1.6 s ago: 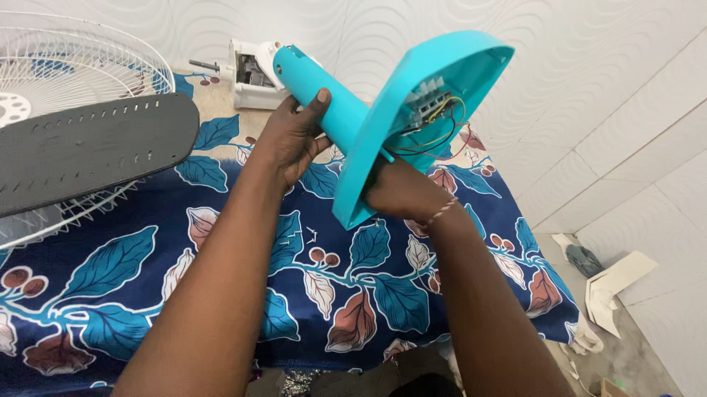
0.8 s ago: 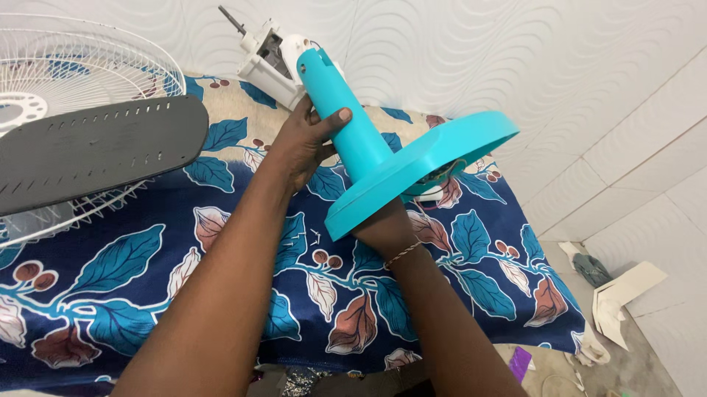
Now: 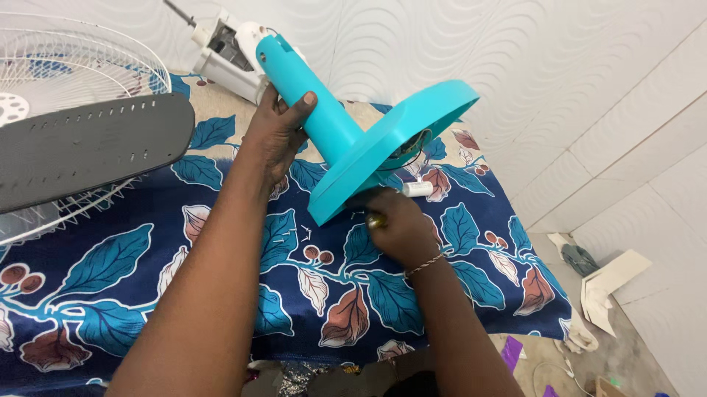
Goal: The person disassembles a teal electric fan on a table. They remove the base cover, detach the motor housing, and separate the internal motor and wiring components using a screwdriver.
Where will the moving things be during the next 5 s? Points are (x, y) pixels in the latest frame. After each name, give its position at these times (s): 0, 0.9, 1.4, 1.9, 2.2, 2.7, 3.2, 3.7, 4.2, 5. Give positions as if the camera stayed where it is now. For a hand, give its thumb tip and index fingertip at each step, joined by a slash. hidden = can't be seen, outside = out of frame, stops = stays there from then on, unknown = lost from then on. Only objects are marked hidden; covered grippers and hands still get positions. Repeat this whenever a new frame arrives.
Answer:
teal fan stand with base: (356, 143) (363, 139) (372, 143) (375, 142) (373, 139) (369, 142) (360, 155) (364, 158) (367, 177) (388, 164)
yellow-handled screwdriver: (374, 221) (348, 225) (376, 241) (340, 236) (326, 233) (408, 200) (419, 200) (457, 205) (476, 229) (476, 220)
white fan motor housing: (230, 57) (221, 63) (217, 65) (220, 67) (217, 70) (222, 72) (221, 80) (223, 79) (233, 84) (245, 95)
left hand: (316, 96)/(294, 73) (312, 98)/(276, 80) (318, 101)/(283, 79) (318, 101)/(285, 82) (316, 102)/(283, 83) (312, 102)/(281, 86) (315, 98)/(283, 91) (303, 108)/(303, 95) (299, 101)/(336, 104) (395, 82)/(360, 42)
right hand: (371, 216)/(367, 204) (337, 238)/(332, 230) (372, 245)/(353, 223) (345, 240)/(339, 223) (325, 238)/(315, 214) (399, 207)/(394, 198) (402, 205)/(396, 197) (435, 204)/(435, 192) (471, 209)/(476, 200) (470, 195)/(460, 199)

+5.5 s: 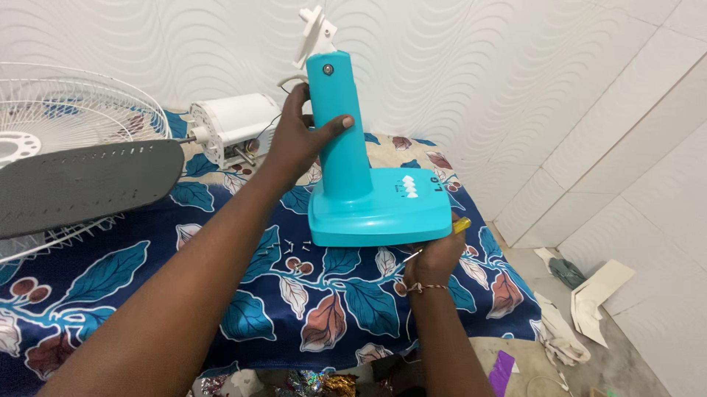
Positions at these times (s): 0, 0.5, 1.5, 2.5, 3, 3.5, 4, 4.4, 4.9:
teal fan stand with base: (357, 185) (358, 186) (389, 108) (426, 154) (408, 152) (404, 146) (404, 146) (406, 137) (414, 140)
yellow-handled screwdriver: (446, 234) (466, 230) (498, 138) (499, 221) (487, 225) (525, 230) (386, 136) (347, 151) (338, 147)
left hand: (349, 123)/(318, 90) (347, 168)/(302, 105) (324, 157)/(317, 164) (320, 180)/(310, 144) (319, 162)/(316, 157) (291, 138)/(286, 152) (279, 130)/(270, 132) (314, 160)/(310, 146) (307, 167)/(314, 147)
right hand: (442, 211)/(437, 209) (465, 216)/(439, 205) (487, 100)/(479, 87) (502, 194)/(500, 181) (473, 207)/(473, 194) (543, 213)/(543, 207) (370, 123)/(373, 115) (320, 156)/(340, 129) (329, 158)/(335, 133)

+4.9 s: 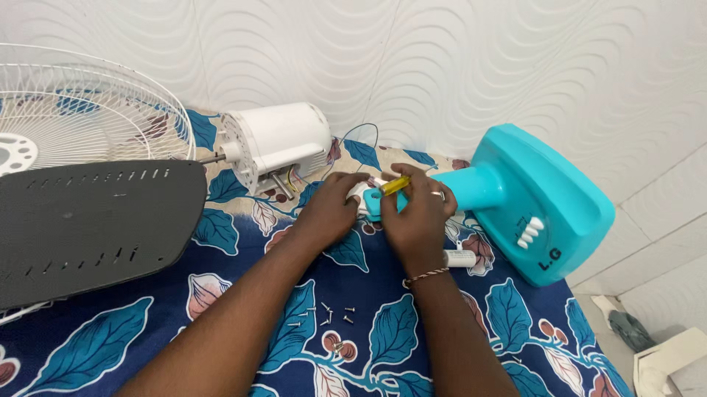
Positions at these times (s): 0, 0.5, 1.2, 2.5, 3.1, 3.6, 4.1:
teal fan stand with base: (506, 193) (499, 198) (497, 199) (494, 199) (494, 200) (497, 201) (499, 199)
yellow-handled screwdriver: (399, 183) (415, 186) (411, 186) (409, 178) (416, 175) (334, 257) (344, 251)
left hand: (357, 200)/(366, 175) (360, 204)/(368, 187) (353, 205)/(375, 176) (367, 214)/(369, 183) (362, 212)/(366, 189) (356, 182)/(363, 176) (370, 217)/(369, 183)
right hand: (387, 195)/(398, 166) (390, 189)/(410, 167) (389, 202)/(396, 168) (390, 201)/(385, 174) (398, 203)/(388, 193) (361, 245)/(348, 250) (371, 199)/(382, 180)

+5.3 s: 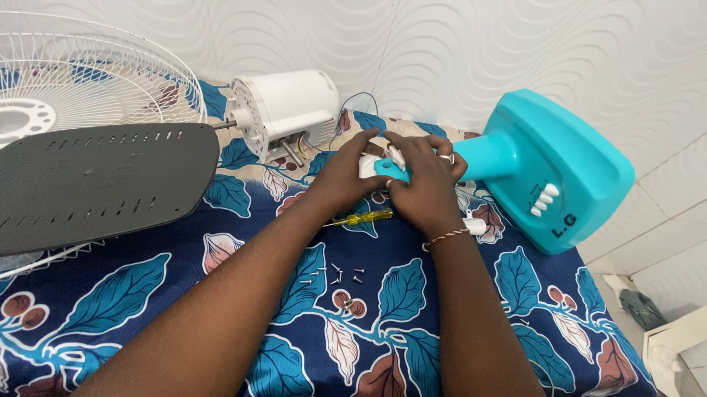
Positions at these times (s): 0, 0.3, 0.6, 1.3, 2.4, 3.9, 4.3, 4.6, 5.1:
left hand: (387, 184)/(378, 130) (384, 180)/(379, 141) (384, 181)/(381, 146) (387, 192)/(381, 140) (386, 190)/(388, 135) (391, 187)/(378, 127) (389, 164)/(380, 139) (393, 174)/(384, 144) (387, 175)/(377, 115)
right hand: (390, 186)/(386, 132) (387, 183)/(383, 139) (388, 172)/(385, 143) (391, 173)/(385, 143) (406, 144)/(421, 124) (422, 132)/(427, 127) (417, 131)/(428, 120) (392, 140)/(401, 120) (383, 155)/(388, 130)

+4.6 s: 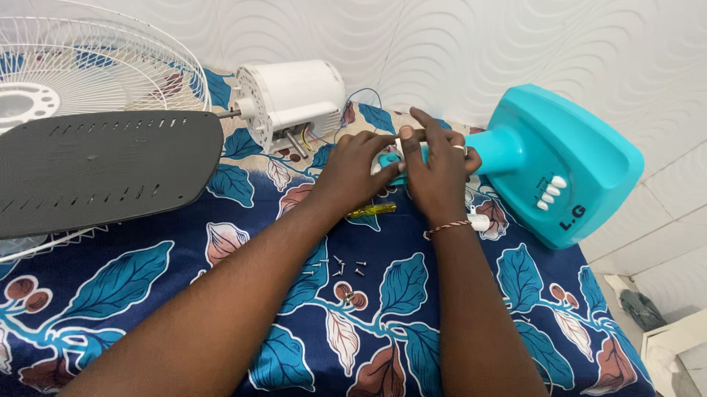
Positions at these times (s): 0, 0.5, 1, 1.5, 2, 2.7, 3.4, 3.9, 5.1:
left hand: (401, 170)/(393, 139) (395, 170)/(387, 109) (392, 171)/(388, 129) (390, 177)/(392, 137) (392, 180)/(391, 135) (392, 183)/(393, 153) (393, 186)/(400, 151) (390, 185)/(402, 151) (392, 179)/(394, 155)
right hand: (402, 135)/(411, 115) (392, 150)/(397, 125) (394, 160)/(395, 139) (381, 155)/(399, 146) (393, 156)/(403, 148) (398, 154)/(404, 145) (415, 135)/(429, 165) (415, 174)/(410, 143) (392, 162)/(423, 149)

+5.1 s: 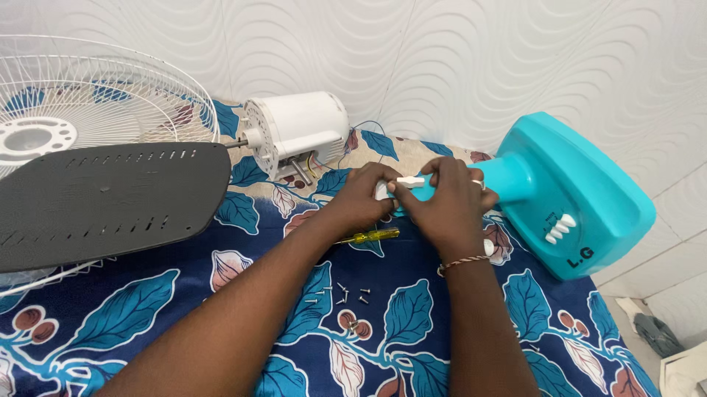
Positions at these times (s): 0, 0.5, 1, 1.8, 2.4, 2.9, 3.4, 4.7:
teal fan stand with base: (536, 185) (544, 185) (531, 179) (528, 176) (518, 174) (510, 166) (509, 165) (503, 164)
left hand: (395, 204)/(397, 181) (408, 228)/(401, 182) (402, 207)/(399, 166) (401, 206)/(396, 165) (398, 204)/(392, 165) (399, 199)/(385, 172) (395, 200)/(390, 147) (393, 196)/(383, 171)
right hand: (395, 189)/(425, 175) (400, 190)/(416, 181) (397, 179)/(431, 171) (391, 181)/(422, 156) (389, 181)/(421, 179) (413, 174)/(421, 153) (404, 177)/(407, 157) (389, 175)/(400, 161)

